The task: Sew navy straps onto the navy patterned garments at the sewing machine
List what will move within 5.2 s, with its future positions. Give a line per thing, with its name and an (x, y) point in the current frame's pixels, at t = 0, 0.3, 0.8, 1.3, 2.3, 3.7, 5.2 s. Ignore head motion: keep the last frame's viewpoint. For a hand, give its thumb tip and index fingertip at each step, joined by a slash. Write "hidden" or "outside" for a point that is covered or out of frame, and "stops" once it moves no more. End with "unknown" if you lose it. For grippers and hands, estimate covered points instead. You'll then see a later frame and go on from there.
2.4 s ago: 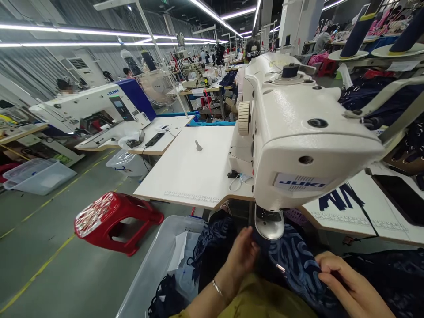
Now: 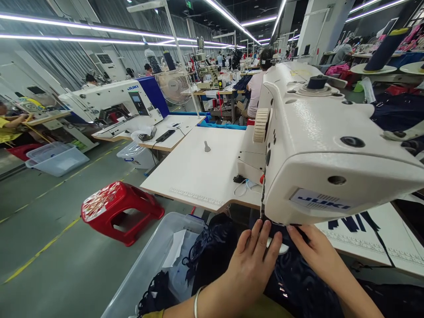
navy patterned garment: (290, 276) (291, 277) (291, 277) (290, 277) (291, 276) (281, 267) (283, 268)
left hand: (272, 254)/(280, 236) (280, 257)/(281, 235) (279, 254)/(279, 234) (279, 253)/(280, 234) (279, 252)/(280, 233) (223, 226)/(230, 226) (262, 251)/(275, 238)
right hand: (288, 226)/(280, 222) (288, 226)/(279, 222) (287, 227)/(282, 234) (287, 228)/(282, 237) (287, 227)/(282, 235) (312, 265)/(307, 262) (290, 224)/(289, 225)

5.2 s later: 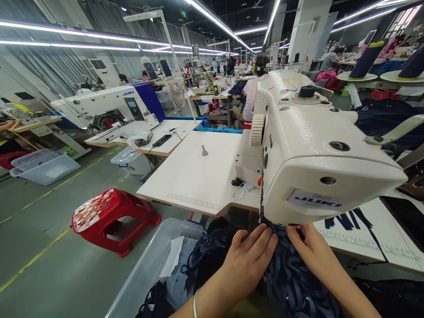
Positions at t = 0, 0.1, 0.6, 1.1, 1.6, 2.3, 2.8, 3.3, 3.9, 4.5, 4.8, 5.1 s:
navy patterned garment: (284, 269) (283, 269) (283, 267) (295, 267) (300, 268) (298, 285) (295, 281) (295, 279) (297, 276) (302, 270) stops
navy strap: hidden hidden hidden hidden (336, 209) (317, 246) (310, 225) (298, 229) (289, 230) hidden hidden hidden
left hand: (263, 253)/(275, 239) (264, 251)/(275, 237) (265, 249)/(276, 236) (267, 253)/(275, 232) (263, 250)/(280, 234) (285, 304)/(283, 246) (272, 259)/(282, 252) (276, 264)/(287, 253) (282, 259)/(290, 248) (289, 262)/(287, 239) (292, 257)/(286, 235) (294, 257)/(286, 235)
right hand: (288, 225)/(288, 226) (288, 225)/(288, 226) (289, 224)/(287, 226) (310, 209)/(308, 214) (330, 202)/(335, 210) (318, 230)/(301, 239) (293, 226)/(291, 228) (287, 227)/(285, 228) (290, 226)/(290, 230) (284, 217)/(277, 211) (283, 214)/(278, 212) (283, 214)/(277, 215)

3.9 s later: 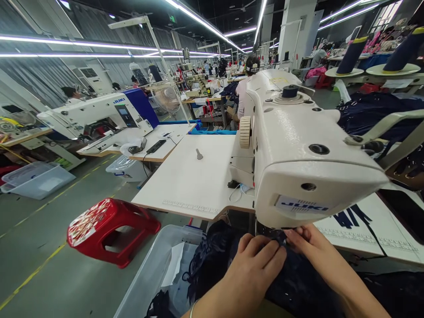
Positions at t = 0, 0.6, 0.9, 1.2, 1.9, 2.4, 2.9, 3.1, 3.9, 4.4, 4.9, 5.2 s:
navy patterned garment: (295, 281) (300, 273) (301, 273) (303, 274) (301, 271) (296, 267) (299, 272) (298, 272) (299, 267) (269, 257) (260, 266) (279, 285)
navy strap: (285, 232) hidden hidden hidden hidden hidden hidden hidden hidden hidden (336, 233) outside
left hand: (279, 264)/(287, 251) (286, 267)/(283, 242) (289, 261)/(282, 238) (291, 261)/(282, 238) (290, 258)/(279, 236) (288, 262)/(278, 237) (290, 261)/(280, 237) (291, 258)/(280, 234) (283, 255)/(280, 236) (228, 253)/(213, 262) (190, 237)/(184, 237) (185, 232)/(187, 235)
right hand: (286, 228)/(286, 231) (280, 219)/(273, 213) (279, 216)/(274, 214) (279, 216)/(273, 217) (274, 217)/(270, 212) (275, 216)/(270, 208) (279, 215)/(272, 206) (279, 214)/(272, 211) (276, 212)/(266, 201) (276, 208)/(270, 200) (389, 210)/(387, 219) outside

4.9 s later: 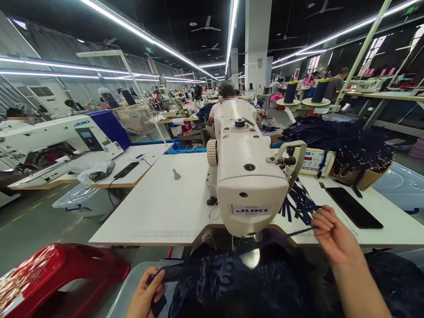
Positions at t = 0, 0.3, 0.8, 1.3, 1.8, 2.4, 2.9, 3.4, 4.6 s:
navy patterned garment: (238, 283) (256, 297) (263, 304) (265, 309) (267, 314) (270, 317) (269, 314) (267, 307) (272, 312)
navy strap: (298, 232) (366, 229) (259, 270) (258, 271) (258, 278) (264, 277) (262, 286) (259, 280) (268, 268)
left hand: (165, 270)/(159, 273) (159, 265)/(162, 269) (252, 277)/(258, 274) (250, 280)/(255, 277) (253, 281)/(255, 294) (265, 305)/(269, 306) (264, 294)/(257, 293) (264, 284)/(261, 284) (264, 287)/(262, 295)
right hand: (326, 205)/(328, 213) (363, 220)/(358, 227) (266, 274)/(263, 272) (263, 277)/(261, 278) (263, 277)/(258, 282) (265, 271)/(262, 275) (268, 287)/(263, 285) (274, 289)/(264, 282) (266, 275)/(261, 270)

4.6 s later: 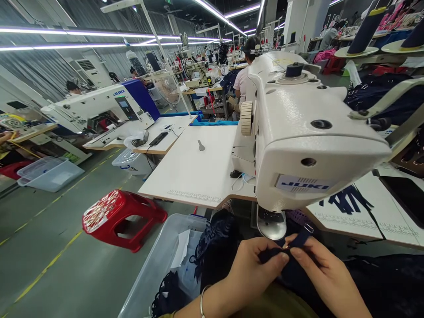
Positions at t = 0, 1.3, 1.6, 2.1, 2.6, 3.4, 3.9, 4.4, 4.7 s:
navy patterned garment: (295, 278) (287, 265) (286, 261) (292, 258) (293, 258) (280, 267) (275, 250) (223, 236) hidden
navy strap: (295, 242) (275, 222) (276, 218) (272, 216) (273, 217) (276, 221) (279, 226) hidden hidden
left hand: (289, 257)/(284, 262) (268, 250)/(283, 240) (273, 243)/(282, 232) (281, 241)/(278, 220) (281, 240)/(277, 220) (280, 240)/(274, 220) (277, 243)/(274, 230) (225, 241)/(231, 238) (277, 278)/(278, 258)
right hand: (292, 248)/(286, 242) (279, 222)/(280, 217) (283, 210)/(280, 203) (277, 199)/(272, 198) (280, 199)/(273, 198) unknown

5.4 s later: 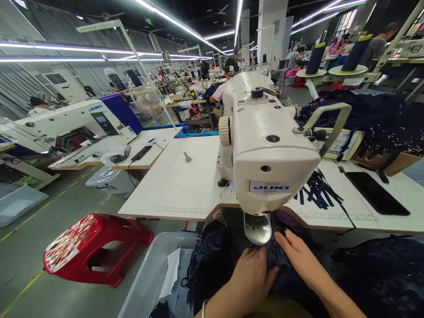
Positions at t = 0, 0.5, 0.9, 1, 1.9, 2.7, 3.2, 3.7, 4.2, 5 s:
navy patterned garment: (285, 269) (272, 262) (264, 261) (265, 262) (276, 258) (278, 255) (277, 257) (276, 256) (276, 251) (275, 248)
left hand: (273, 272)/(269, 261) (285, 294)/(270, 249) (250, 235)/(257, 226) (255, 242)/(265, 232) (256, 238)/(262, 222) (257, 235)/(260, 221) (260, 237)/(261, 221) (261, 245)/(262, 226) (263, 249)/(264, 226) (262, 243)/(264, 223)
right hand: (277, 233)/(272, 240) (272, 262)/(265, 269) (262, 227)/(263, 228) (263, 225)/(265, 226) (268, 209)/(264, 209) (266, 211)/(265, 214) (267, 212)/(270, 219) (269, 213)/(273, 218) (269, 212)/(268, 212) (267, 210)/(267, 212)

